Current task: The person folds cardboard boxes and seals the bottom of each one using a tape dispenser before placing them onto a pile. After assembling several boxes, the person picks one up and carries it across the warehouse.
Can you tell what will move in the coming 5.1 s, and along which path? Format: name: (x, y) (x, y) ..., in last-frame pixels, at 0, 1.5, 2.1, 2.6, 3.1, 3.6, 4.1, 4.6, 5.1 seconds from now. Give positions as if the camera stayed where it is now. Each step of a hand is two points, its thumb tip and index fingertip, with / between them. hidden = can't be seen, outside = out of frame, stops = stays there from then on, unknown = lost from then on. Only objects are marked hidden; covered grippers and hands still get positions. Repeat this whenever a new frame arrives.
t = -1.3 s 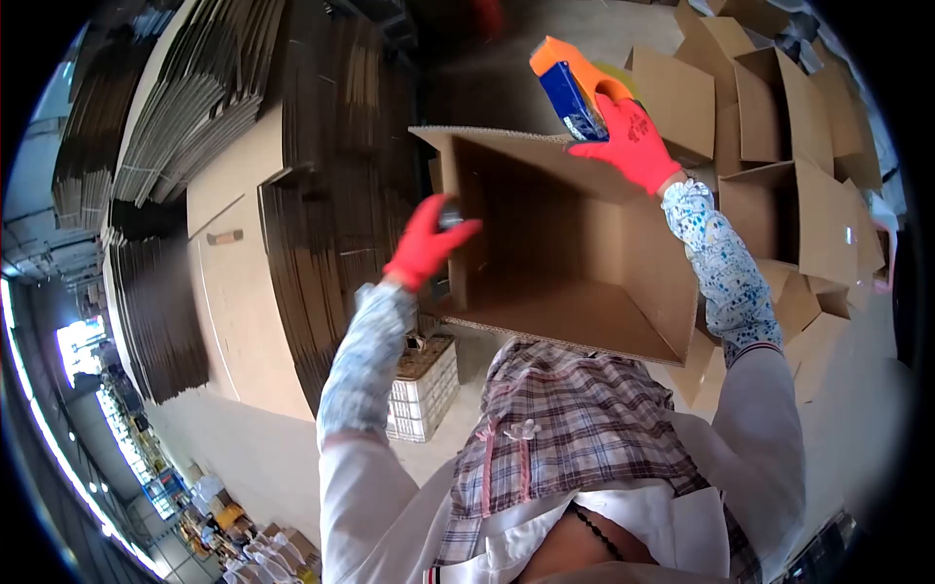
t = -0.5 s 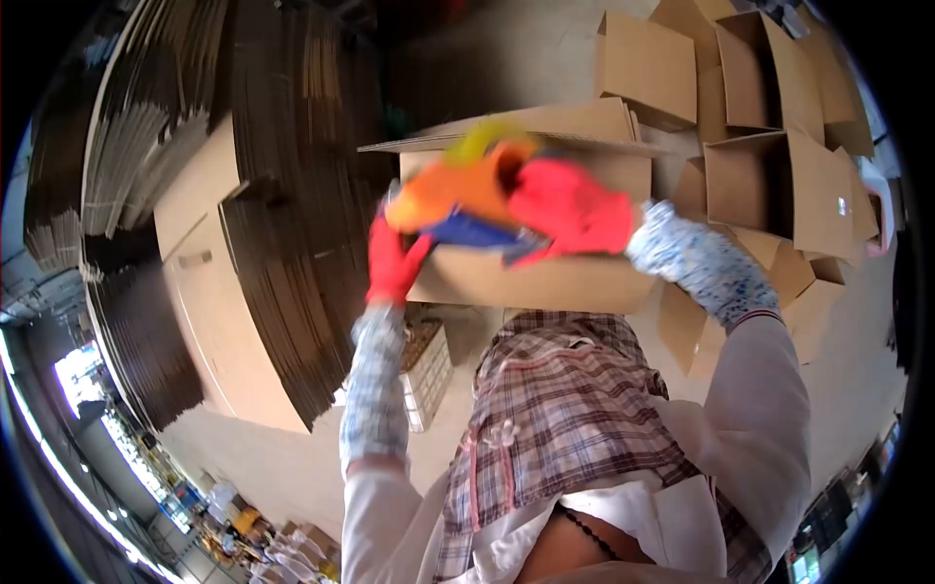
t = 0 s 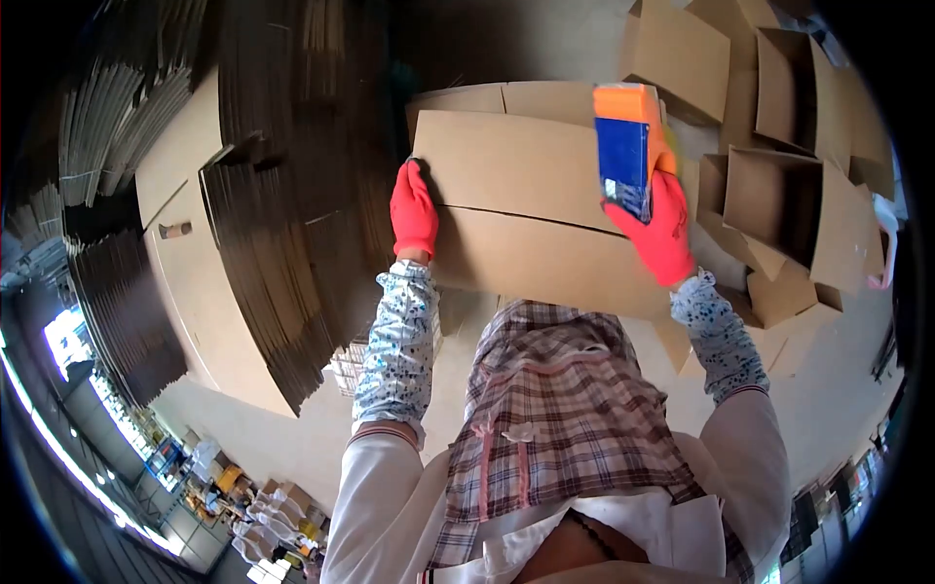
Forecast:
orange and blue tape dispenser: (628, 146) (470, 228) (699, 258) (716, 268) (732, 279) (696, 250) (674, 214) (742, 163) (602, 151)
brown cardboard box: (533, 216) (557, 212) (528, 221) (544, 205) hidden hidden hidden hidden hidden
brown cardboard box: (519, 99) (519, 99) (519, 99) (519, 99) (519, 99) (539, 173) (527, 219) (472, 246) (451, 281)
left hand: (415, 169)/(414, 159) (429, 204)/(417, 194) (419, 195)/(413, 184) (417, 195)/(440, 191) (524, 219)/(506, 211) (395, 269)/(393, 266) (313, 159)/(281, 153) (317, 244)/(278, 221) (325, 273)/(308, 262)
right hand: (613, 208)/(638, 172) (475, 246)/(475, 221) (693, 264)/(689, 239) (701, 257)/(698, 249) (741, 275)/(734, 265) (693, 243)/(700, 251) (685, 273)/(693, 217) (717, 218)/(750, 176) (625, 249)/(637, 156)

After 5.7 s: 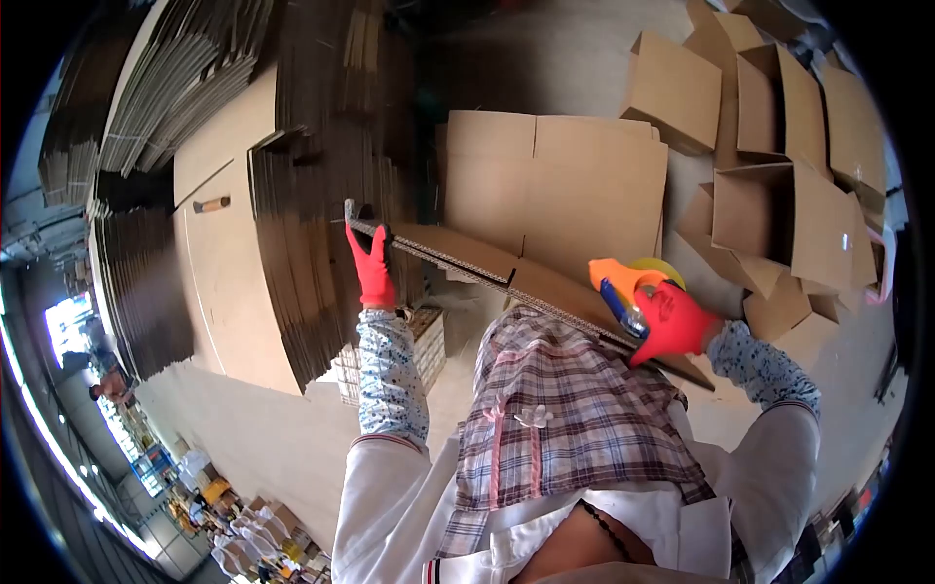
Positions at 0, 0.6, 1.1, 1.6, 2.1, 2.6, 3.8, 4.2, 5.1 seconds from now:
orange and blue tape dispenser: (628, 292) (700, 206) (559, 62) (543, 182) (618, 45) (543, 175) (504, 205) (711, 229) (686, 261)
brown cardboard box: (519, 289) (515, 273) (560, 219) (556, 212) (558, 193) (563, 208) (554, 210) (557, 222) (668, 90)
left hand: (381, 230)/(354, 212) (356, 266)/(329, 238) (469, 217)/(458, 206) (510, 251)/(507, 226) (462, 181)/(441, 166) (443, 193)/(442, 187) (440, 208)/(429, 198) (448, 206)/(438, 199) (501, 75)/(522, 64)
right hand: (642, 372)/(645, 306) (679, 270)/(713, 217) (562, 117)/(583, 77) (576, 227)/(578, 205) (617, 93)/(623, 57) (569, 210)/(561, 176) (504, 203)/(502, 191) (726, 235)/(713, 219) (772, 208)/(769, 196)

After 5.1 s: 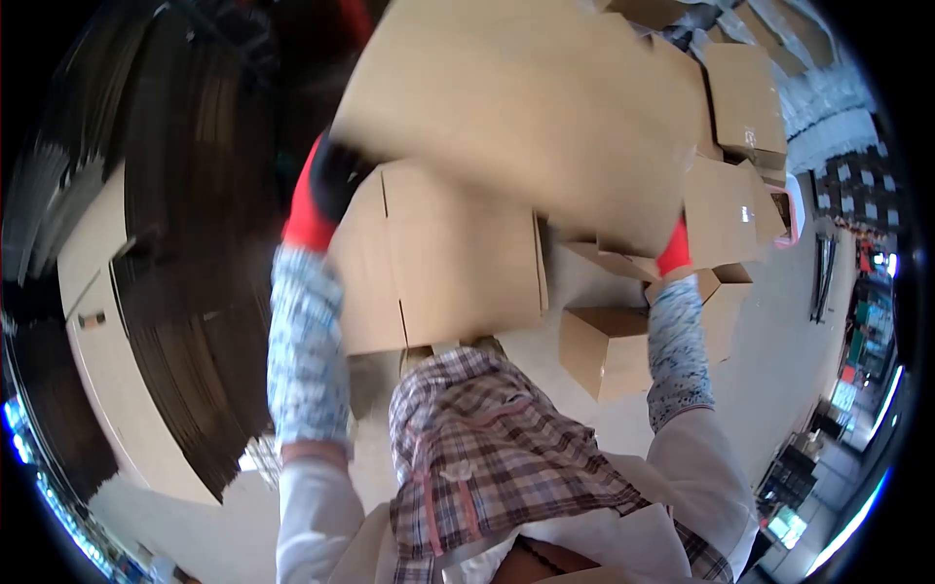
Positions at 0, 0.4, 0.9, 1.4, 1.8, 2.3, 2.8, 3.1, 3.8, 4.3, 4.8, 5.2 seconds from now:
orange and blue tape dispenser: (571, 281) (567, 287) (596, 285) (498, 267) (563, 179) (456, 106) (399, 242) (400, 150) (347, 277) (356, 306) (356, 292) (444, 296)
brown cardboard box: (526, 109) (532, 66) stops
brown cardboard box: (435, 260) (435, 260) (421, 267) (378, 282) (381, 297) (430, 278) (419, 285) (420, 277) (426, 266) (381, 243) (411, 274) (425, 280)
left hand: (323, 142)/(347, 123) (349, 304)/(327, 307) (273, 367)/(277, 356) (213, 263)/(185, 256) (227, 345)/(191, 328) (388, 324)/(370, 287) (326, 376)/(315, 356) (320, 267)/(295, 243) (282, 274)/(297, 264) (287, 298)/(291, 290) (318, 304)/(287, 297) (306, 285)/(299, 275)
right hand: (657, 210)/(652, 197) (562, 279)/(560, 278) (589, 280)/(594, 281) (517, 314)/(502, 243) (549, 241)/(573, 194) (457, 191)/(476, 126) (417, 289)/(427, 259) (434, 229)/(444, 173) (383, 282)/(362, 273) (405, 318)/(384, 301) (368, 301)/(369, 283) (475, 311)/(474, 290)

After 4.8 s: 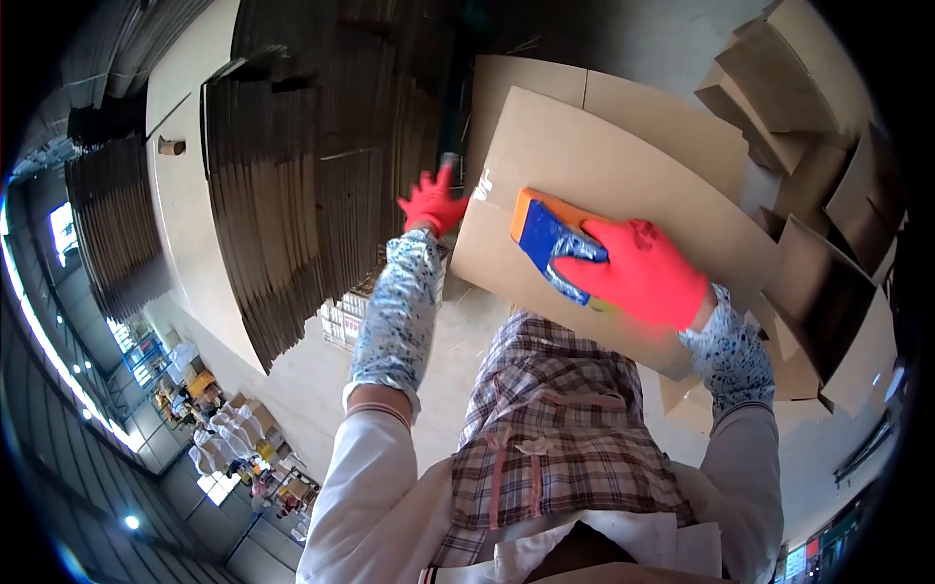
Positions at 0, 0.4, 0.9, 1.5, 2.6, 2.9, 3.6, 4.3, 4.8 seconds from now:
orange and blue tape dispenser: (558, 245) (658, 315) (742, 317) (739, 273) hidden hidden (719, 245) (718, 245) (774, 363)
brown cardboard box: (606, 226) (622, 249) (608, 236) (643, 241) (551, 173) (530, 141) (621, 267) (586, 219) (628, 234)
left hand: (474, 197)/(437, 172) (474, 178)/(467, 159) (482, 170)/(472, 157) unknown
right hand: (572, 271)/(579, 240) (682, 360)/(686, 321) (737, 319)/(744, 317) (714, 300)/(741, 280) (656, 296)/(690, 281) (671, 278)/(699, 264) (679, 264)/(707, 253) (671, 270)/(706, 264) (754, 354)/(755, 350)

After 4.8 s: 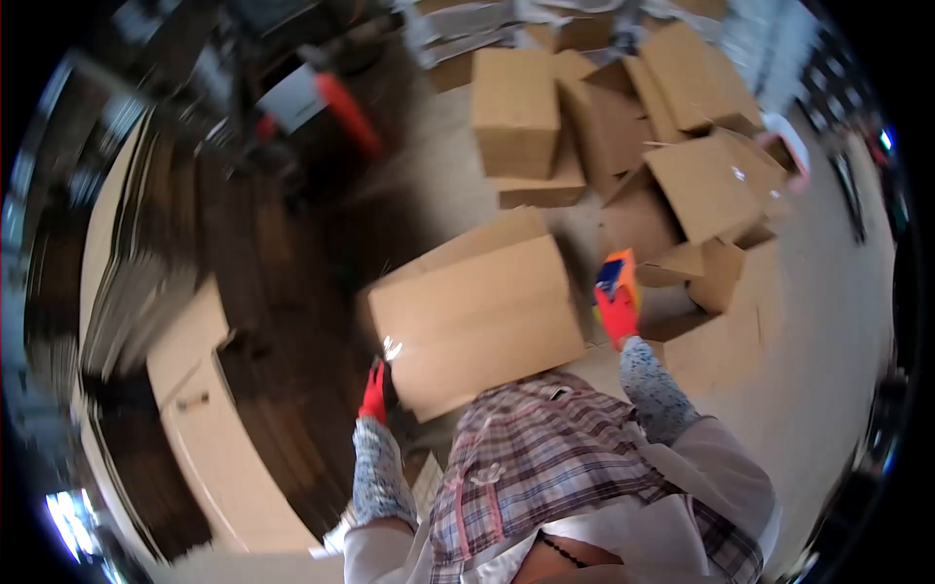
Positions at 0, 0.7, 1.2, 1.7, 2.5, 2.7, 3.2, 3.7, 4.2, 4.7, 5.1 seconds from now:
orange and blue tape dispenser: (615, 279) (740, 111) (599, 296) (620, 286) (541, 217) (543, 206) (454, 198) (447, 306) (488, 245) (405, 330) (413, 336)
brown cardboard box: (479, 321) (559, 55) stops
brown cardboard box: (475, 241) (475, 241) (473, 316) (474, 318) (422, 316) (435, 331) (466, 324) (464, 321) (443, 319) (427, 299) (427, 299)
left hand: (378, 373)/(378, 360) (454, 60)/(404, 44) (415, 381)/(392, 392) (376, 414)/(378, 412) (323, 348)/(300, 340) (335, 373)/(311, 361) (454, 363)/(441, 343) (408, 392)/(401, 375) (343, 333)/(351, 317) (359, 332)/(356, 322) (373, 346)/(374, 324)
right hand: (593, 292)/(601, 291) (745, 112)/(739, 98) (586, 300)/(597, 301) (616, 280)/(621, 285) (546, 274)/(550, 232) (538, 256)/(545, 214) (476, 253)/(470, 209) (468, 336)/(470, 315) (484, 280)/(487, 249) (435, 328)/(419, 323) (432, 330)/(420, 330)

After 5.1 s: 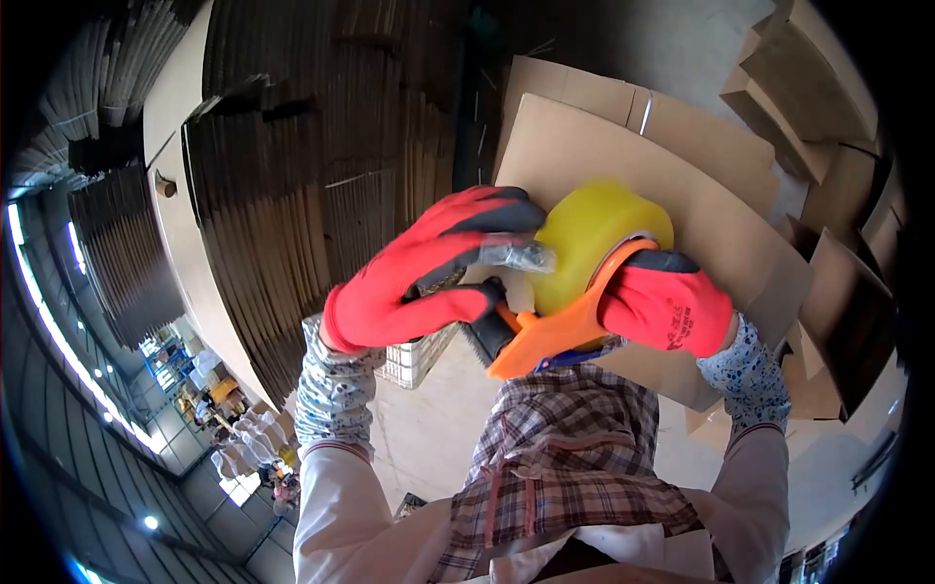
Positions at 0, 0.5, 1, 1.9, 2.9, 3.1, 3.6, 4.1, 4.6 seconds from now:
orange and blue tape dispenser: (570, 285) (579, 310) (597, 290) (760, 362) (773, 346) (847, 389) (229, 278) (208, 295) hidden
brown cardboard box: (650, 241) (650, 241) (629, 259) (656, 277) (613, 271) (599, 332) (540, 388) (553, 380) (649, 334)
left hand: (481, 325)/(516, 245) (426, 200)/(429, 184) (490, 210)/(473, 185) (517, 203)/(492, 199) (390, 316)/(443, 275) (504, 330)/(503, 305) (458, 368)/(470, 336) (432, 348)/(444, 340) (532, 264)/(539, 246)
right hand: (610, 304)/(592, 289) (644, 407)/(630, 326) (593, 324)/(613, 288) (762, 380)/(768, 355) (810, 352)/(816, 318) (853, 392)/(887, 351) (224, 406)/(196, 404) (504, 394)/(498, 357) (633, 379)/(644, 370)

